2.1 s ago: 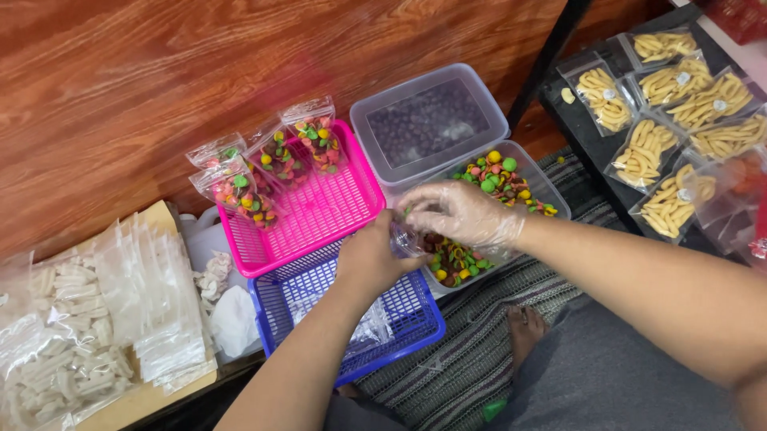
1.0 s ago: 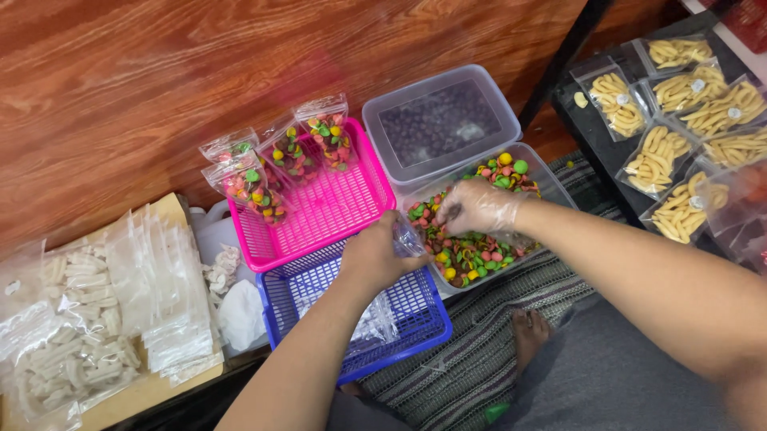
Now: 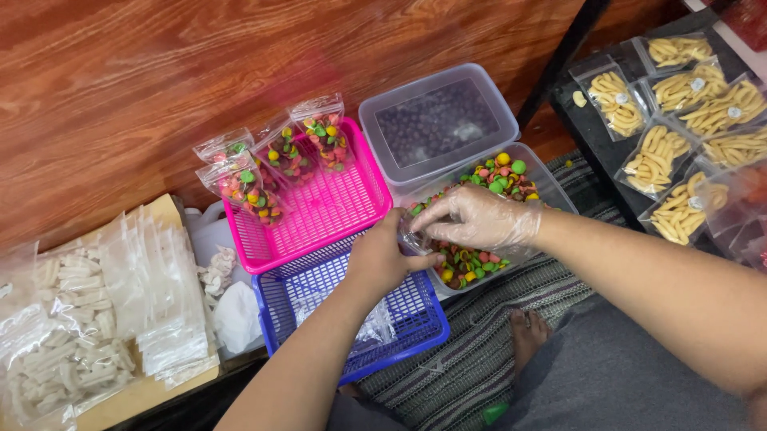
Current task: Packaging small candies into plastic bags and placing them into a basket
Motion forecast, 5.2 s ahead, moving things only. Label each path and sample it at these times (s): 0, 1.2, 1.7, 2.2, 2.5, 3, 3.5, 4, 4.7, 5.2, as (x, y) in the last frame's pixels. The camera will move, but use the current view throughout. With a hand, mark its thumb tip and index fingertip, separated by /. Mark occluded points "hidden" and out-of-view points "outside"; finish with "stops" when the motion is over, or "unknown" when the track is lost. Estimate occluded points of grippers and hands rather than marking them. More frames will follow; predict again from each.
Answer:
small clear zip bag of colorful candies: (412, 238) (381, 254) (379, 255) (377, 261) (390, 249) (414, 239) (439, 270) (426, 256) (417, 230) (413, 232)
right hand: (430, 233)/(411, 228) (421, 260)/(391, 238) (419, 262)/(391, 241) (418, 266)/(388, 246) (414, 264)/(399, 261) (430, 228)/(413, 223) (448, 246)/(425, 227) (439, 224)/(432, 218) (436, 230)/(416, 217) (424, 225)/(404, 213)

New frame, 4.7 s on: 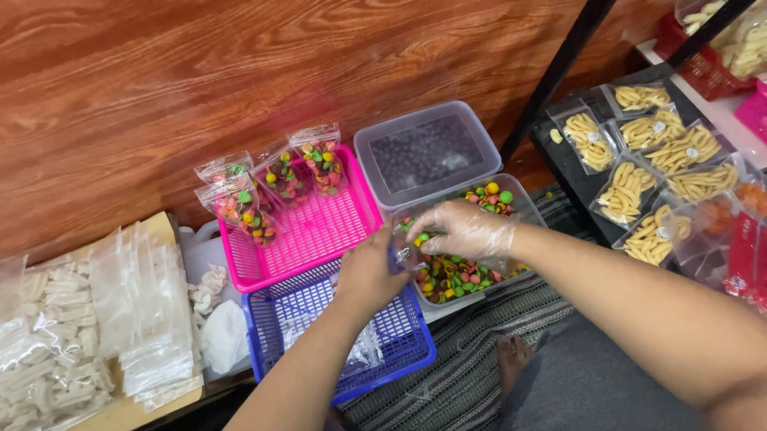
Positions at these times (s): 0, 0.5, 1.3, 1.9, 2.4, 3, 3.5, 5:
small clear zip bag of colorful candies: (404, 249) (400, 250) (403, 258) (402, 258) (400, 250) (401, 249) (401, 254) (386, 252)
left hand: (414, 275)/(392, 216) (421, 273)/(395, 218) (415, 283)/(400, 227) (418, 282)/(398, 229) (418, 272)/(397, 223) (421, 270)/(398, 220) (418, 274)/(407, 226) (413, 267)/(384, 238)
right hand: (422, 249)/(403, 236) (411, 245)/(392, 232) (420, 261)/(415, 246) (428, 258)/(419, 253) (414, 239)/(407, 224) (411, 241)/(398, 221) (396, 281)/(396, 283) (428, 253)/(426, 240)

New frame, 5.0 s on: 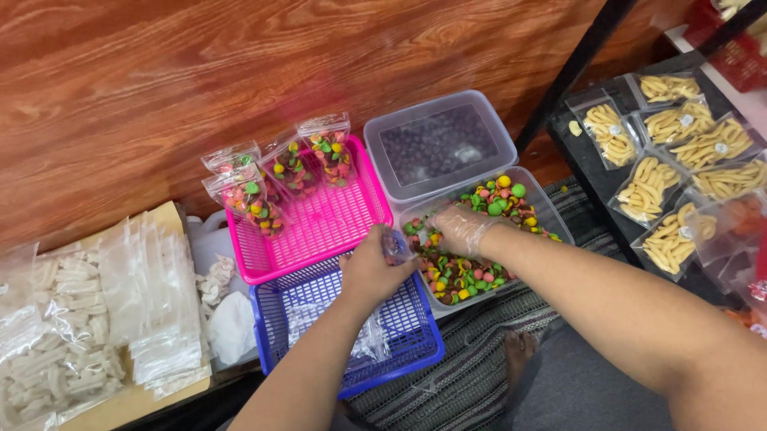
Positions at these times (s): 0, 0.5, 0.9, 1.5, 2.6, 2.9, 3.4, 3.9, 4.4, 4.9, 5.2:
small clear zip bag of colorful candies: (395, 248) (396, 248) (398, 250) (400, 244) (412, 246) (408, 247) (419, 253) (414, 260) (415, 260) (408, 256) (408, 259)
left hand: (423, 264)/(393, 233) (426, 264)/(394, 232) (426, 266)/(396, 234) (422, 265)/(396, 223) (442, 271)/(421, 214) (432, 271)/(417, 217) (426, 279)/(422, 216) (422, 287)/(416, 228) (432, 282)/(415, 229) (429, 275)/(410, 225) (429, 277)/(408, 229)
right hand: (438, 247)/(436, 234) (441, 243)/(433, 234) (443, 235)/(434, 229) (438, 228)/(427, 219) (415, 257)/(406, 259) (414, 264)/(399, 268) (450, 207)/(443, 195) (481, 224)/(483, 200) (508, 206)/(514, 186) (469, 218)/(472, 197) (461, 226)/(472, 214)

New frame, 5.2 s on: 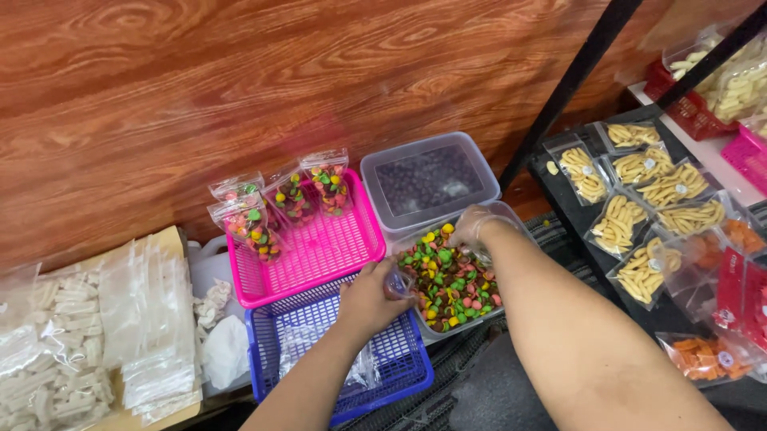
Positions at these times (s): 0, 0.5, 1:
right hand: (449, 254)/(459, 243) (461, 230)/(465, 220) (452, 234)/(449, 239)

